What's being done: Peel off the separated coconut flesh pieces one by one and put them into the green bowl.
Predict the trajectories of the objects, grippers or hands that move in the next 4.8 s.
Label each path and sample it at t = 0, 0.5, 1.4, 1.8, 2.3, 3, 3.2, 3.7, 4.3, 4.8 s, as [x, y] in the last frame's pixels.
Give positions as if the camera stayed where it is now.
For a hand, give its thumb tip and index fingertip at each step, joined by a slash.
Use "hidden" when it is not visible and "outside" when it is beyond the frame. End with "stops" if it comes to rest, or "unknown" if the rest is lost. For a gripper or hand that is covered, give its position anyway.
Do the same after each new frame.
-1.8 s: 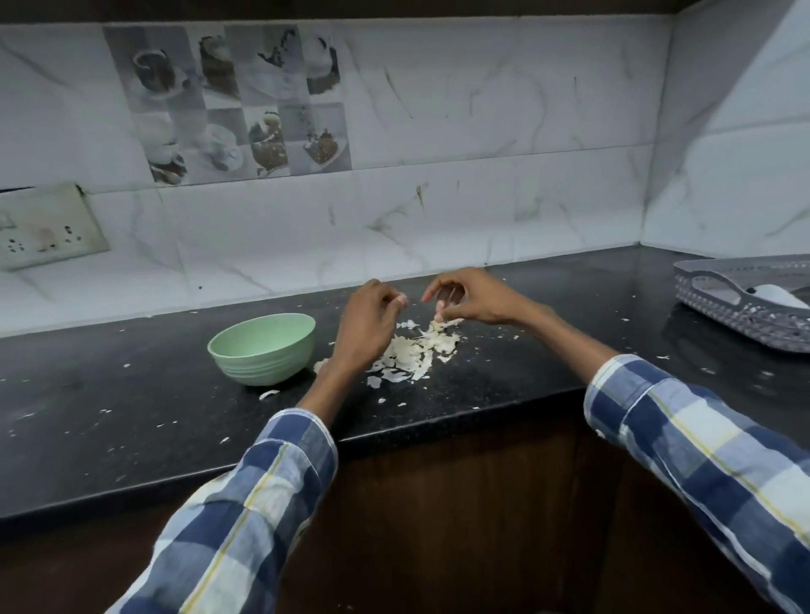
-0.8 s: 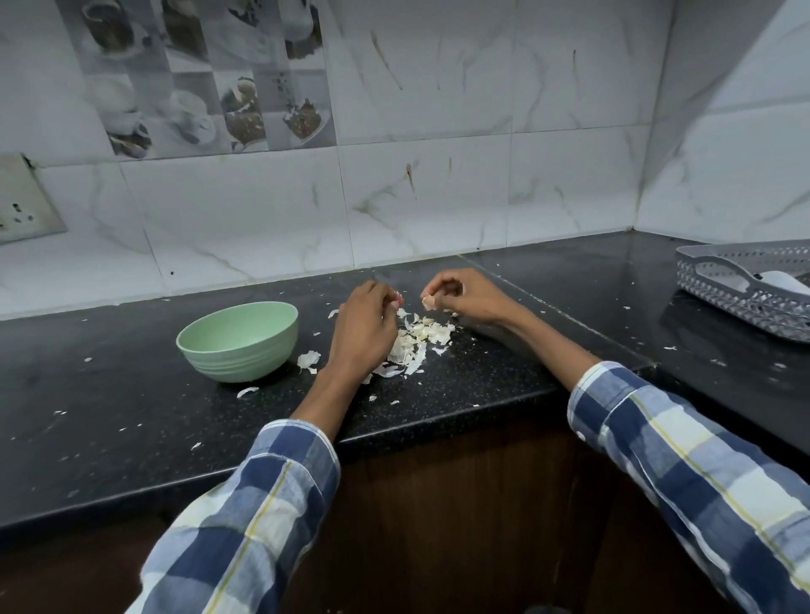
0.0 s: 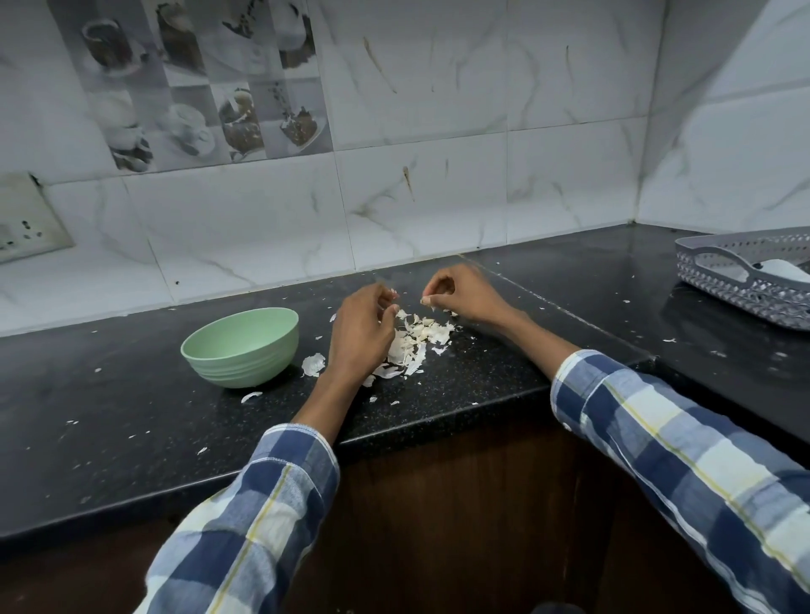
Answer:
small pale garlic clove: [427, 300] [424, 318] [450, 311] [449, 331] [445, 337] [448, 321] [452, 320] [382, 297] stops
left hand: [395, 302]/[395, 298] [381, 309]/[389, 310] [385, 309]/[393, 309] [392, 304]/[392, 306] [370, 273]/[392, 296] [360, 270]/[389, 301] [361, 270]/[391, 300] [374, 299]/[381, 302] [376, 297]/[376, 298] [370, 297]/[372, 297]
right hand: [425, 303]/[426, 298] [433, 318]/[424, 319] [450, 320]/[458, 314] [452, 334]/[456, 330] [445, 339]/[451, 330] [454, 318]/[451, 322] [457, 318]/[454, 321] [394, 298]/[388, 296] [391, 306]/[390, 293] [383, 304]/[386, 296]

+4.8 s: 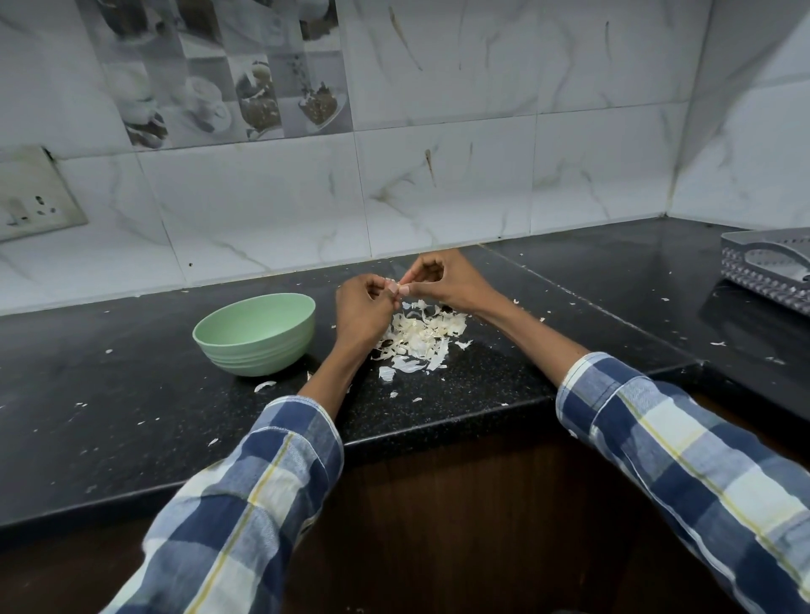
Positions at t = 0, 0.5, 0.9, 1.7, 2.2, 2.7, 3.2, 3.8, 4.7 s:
left hand: [391, 285]/[392, 286] [391, 281]/[392, 287] [399, 280]/[397, 281] [398, 287]/[391, 283] [405, 290]/[395, 286] [385, 286]/[385, 276] [394, 283]/[387, 280] [390, 263]/[397, 286] [382, 271]/[393, 289]

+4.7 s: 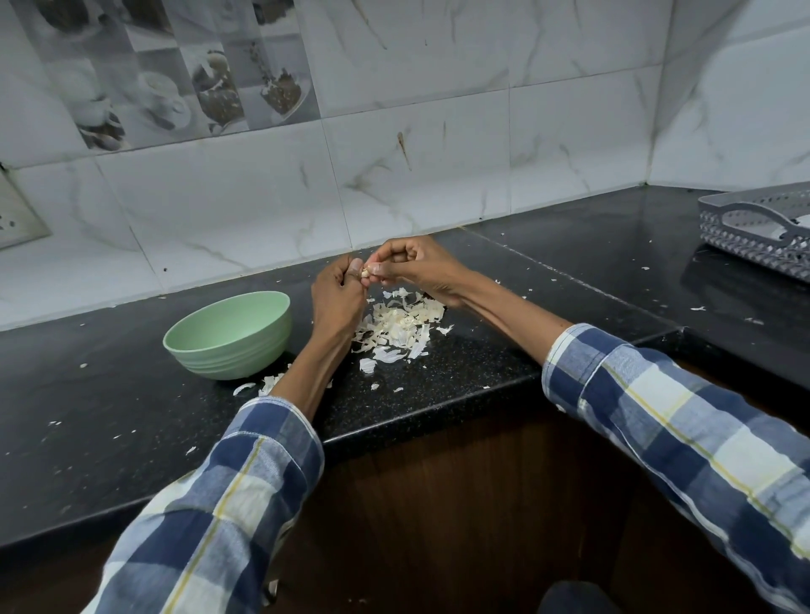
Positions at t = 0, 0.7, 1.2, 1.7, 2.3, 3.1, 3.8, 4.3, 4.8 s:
small pale garlic clove: [366, 271] [378, 266] [368, 263] [367, 255] [365, 260] [379, 261] [370, 264] [378, 262] [379, 261]
left hand: [357, 261]/[369, 278] [368, 253]/[376, 273] [358, 252]/[372, 270] [365, 247]/[373, 274] [357, 251]/[371, 273] [368, 264]/[379, 276] [364, 262]/[375, 275] [365, 262]/[372, 273] [365, 250]/[372, 259]
right hand: [376, 276]/[372, 267] [382, 266]/[382, 270] [375, 284]/[387, 265] [373, 266]/[380, 259] [375, 267]/[373, 262] [381, 263]/[376, 260] [375, 268]/[376, 260] [387, 266]/[380, 253] [387, 266]/[390, 257]

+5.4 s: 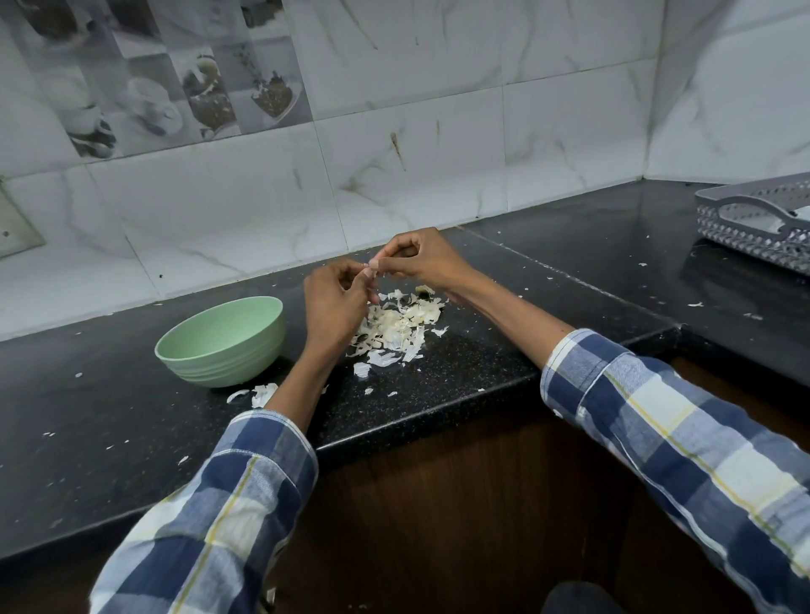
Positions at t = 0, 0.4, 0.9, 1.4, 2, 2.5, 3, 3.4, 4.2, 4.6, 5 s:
small pale garlic clove: [372, 266] [370, 268] [377, 260] [379, 261] [370, 253] [238, 294] hidden hidden hidden hidden hidden
left hand: [372, 266]/[374, 274] [361, 263]/[365, 271] [357, 259]/[368, 302] [370, 255]/[372, 284] [364, 258]/[365, 258] [218, 289]/[218, 291] [281, 280]/[289, 275] [364, 260]/[366, 277] [379, 290]/[378, 298] [344, 311]/[373, 301] [359, 318]/[379, 315]
right hand: [377, 268]/[381, 264] [372, 270]/[373, 262] [385, 274]/[381, 252] [386, 271]/[384, 251] [377, 254]/[375, 246] [252, 288]/[243, 283] [318, 265]/[328, 256] [405, 279]/[405, 282] [407, 312]/[403, 305] [417, 283]/[404, 287] [404, 295]/[404, 290]

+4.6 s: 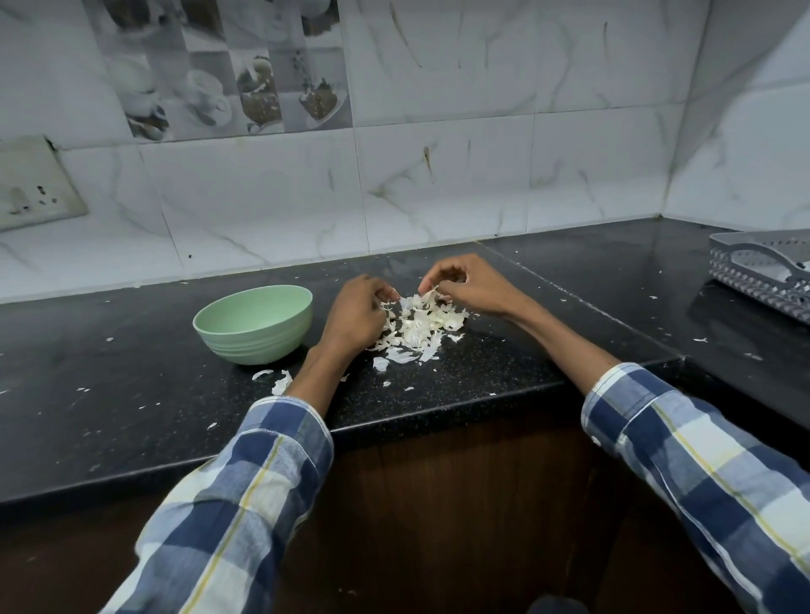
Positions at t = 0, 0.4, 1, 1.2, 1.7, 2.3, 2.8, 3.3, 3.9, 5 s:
small pale garlic clove: hidden hidden [402, 290] [405, 284] [451, 279] [467, 308] [470, 309] [472, 308] [469, 295] [400, 276]
left hand: [366, 308]/[395, 303] [380, 317]/[399, 316] [399, 289]/[397, 279] [400, 286]/[398, 275] [398, 274]/[401, 277] [405, 290]/[405, 295] [402, 291]/[404, 295] [401, 290]/[404, 292] [404, 289]/[403, 296] [400, 273]/[394, 276]
right hand: [439, 290]/[426, 292] [426, 300]/[425, 295] [399, 305]/[405, 275] [405, 289]/[413, 278] [451, 286]/[454, 279] [469, 310]/[472, 310] [472, 315]/[473, 310] [472, 311]/[474, 308] [472, 288]/[469, 292] [402, 280]/[405, 272]

